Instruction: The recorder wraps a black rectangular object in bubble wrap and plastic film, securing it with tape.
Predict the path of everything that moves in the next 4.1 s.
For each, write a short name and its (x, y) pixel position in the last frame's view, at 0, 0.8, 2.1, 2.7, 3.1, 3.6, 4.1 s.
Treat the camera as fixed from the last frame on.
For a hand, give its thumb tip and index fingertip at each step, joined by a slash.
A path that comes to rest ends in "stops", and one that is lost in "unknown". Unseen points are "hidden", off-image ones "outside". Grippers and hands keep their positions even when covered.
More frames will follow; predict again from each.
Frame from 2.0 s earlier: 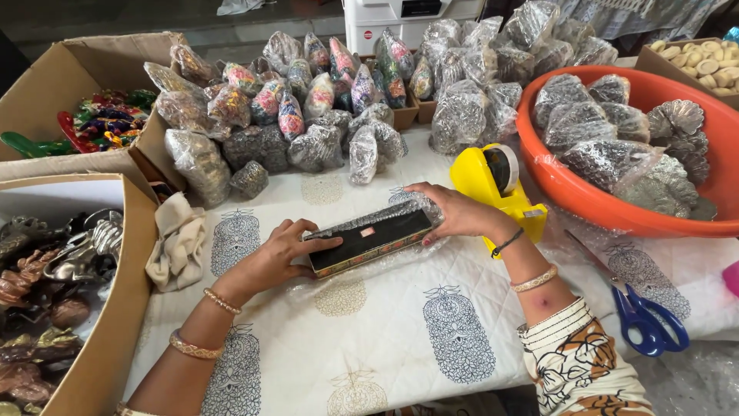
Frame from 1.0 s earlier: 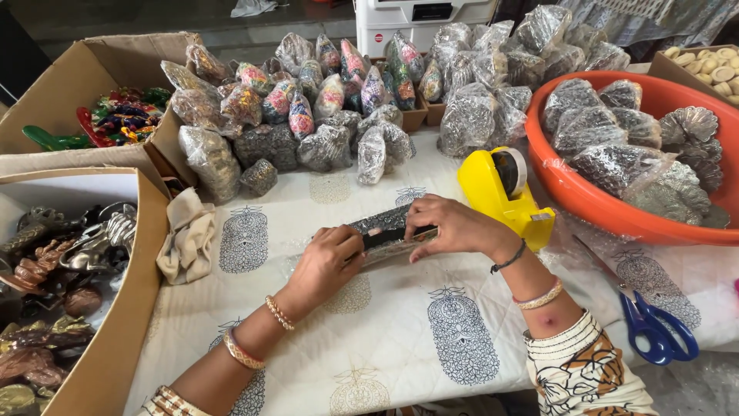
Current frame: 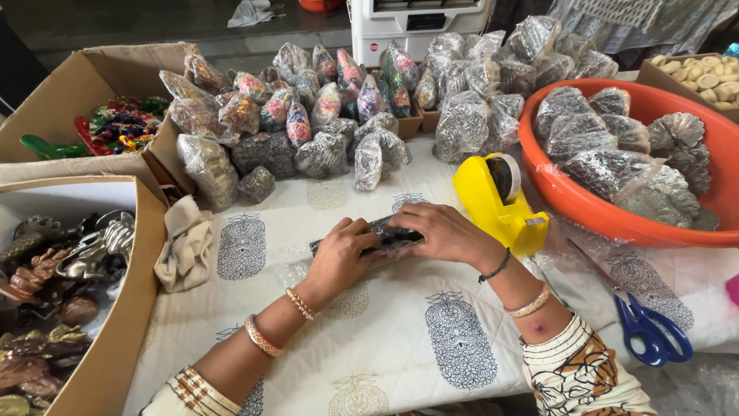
left hand: (379, 256)/(374, 247) (385, 252)/(383, 238) (391, 250)/(381, 234) (390, 247)/(394, 230) stops
right hand: (401, 251)/(397, 230) (397, 245)/(402, 234) (399, 241)/(400, 232) (429, 255)/(433, 234) (439, 254)/(445, 239) (433, 261)/(433, 240) (438, 252)/(439, 243)

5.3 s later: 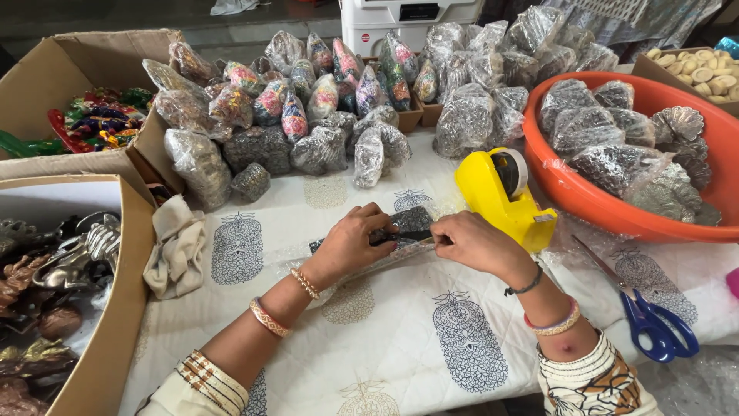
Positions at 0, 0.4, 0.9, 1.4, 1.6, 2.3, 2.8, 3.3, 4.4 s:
right hand: (440, 248)/(445, 244) (440, 262)/(438, 248) (442, 268)/(435, 259) (454, 263)/(458, 252) (456, 255)/(460, 244) (448, 232)/(455, 226) (442, 255)/(441, 242) (435, 258)/(435, 244) (434, 234)/(432, 228)

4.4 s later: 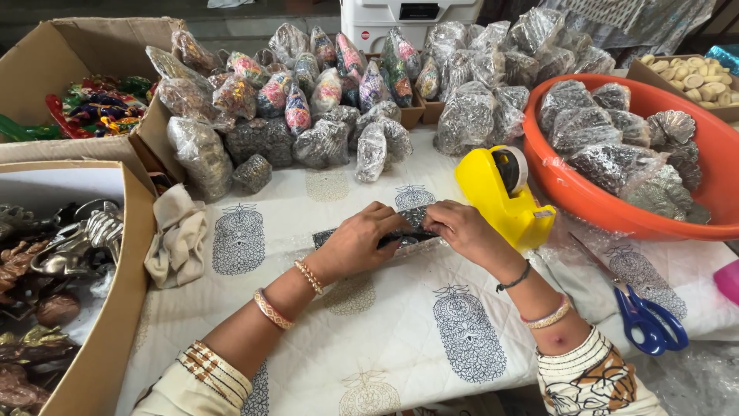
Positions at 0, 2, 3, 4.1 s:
left hand: (394, 247)/(404, 231) outside (403, 245)/(399, 224) (402, 243)/(418, 225)
right hand: (433, 227)/(432, 221) (412, 254)/(403, 231) (415, 248)/(411, 234) (443, 245)/(442, 235)

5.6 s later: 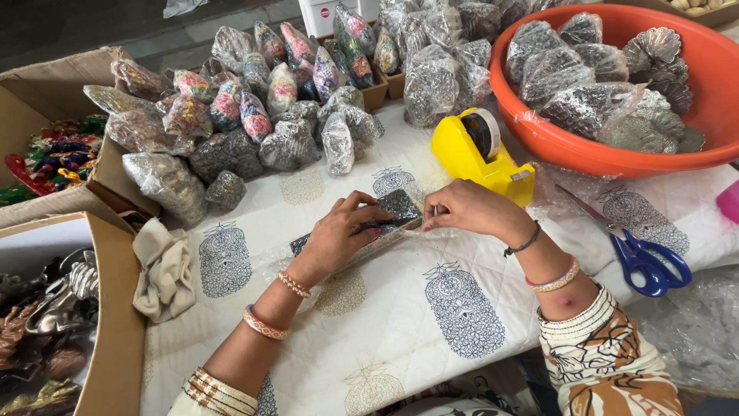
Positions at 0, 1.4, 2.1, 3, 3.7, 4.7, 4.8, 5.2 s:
left hand: (378, 236)/(390, 217) (378, 241)/(393, 224) (378, 242)/(393, 226) (398, 244)/(396, 229) (399, 248)/(405, 226) (387, 257)/(408, 231) stops
right hand: (424, 229)/(430, 217) (420, 219)/(418, 208) (414, 228)/(413, 224) (414, 227)/(411, 210) (412, 226)/(410, 206) (454, 173)/(458, 171) (490, 162)/(494, 159) (519, 162)/(526, 164)

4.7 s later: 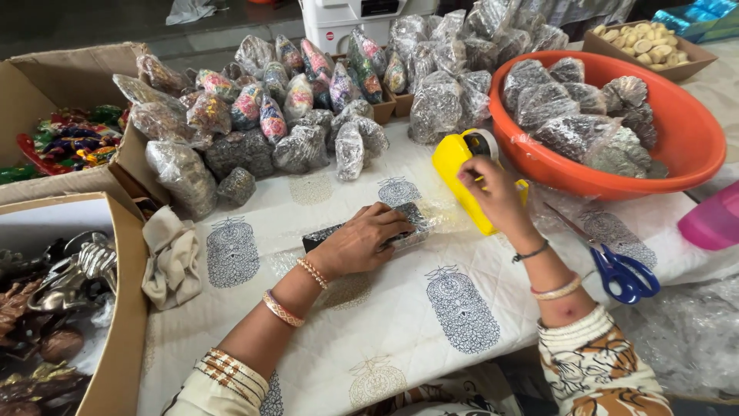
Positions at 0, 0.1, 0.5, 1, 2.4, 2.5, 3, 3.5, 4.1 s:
strip of clear tape: hidden hidden (510, 175) (510, 178) (438, 197) (436, 196) (435, 203) (429, 202) (435, 206)
right hand: (456, 180)/(459, 178) (489, 171)/(492, 169) (513, 174)/(519, 177) (507, 180)/(522, 160) (436, 202)/(432, 200) (431, 220)/(426, 195) (440, 244)/(429, 208) (428, 215)/(432, 210) (429, 215)/(427, 209)

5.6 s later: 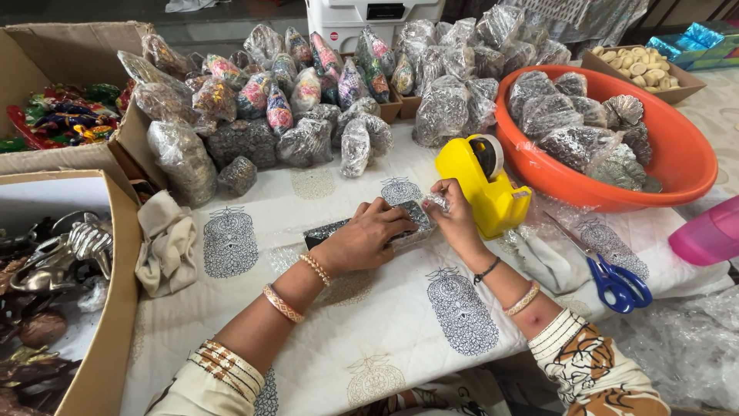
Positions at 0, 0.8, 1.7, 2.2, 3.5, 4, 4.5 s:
strip of clear tape: (436, 199) (434, 196) (438, 193) (419, 203) (407, 194) (403, 189) (421, 186)
right hand: (423, 204)/(434, 191) (421, 199)/(434, 187) (421, 205)/(433, 188) (424, 213)/(422, 193) (403, 198)/(402, 194) (415, 167)/(395, 185) (419, 195)/(412, 184)

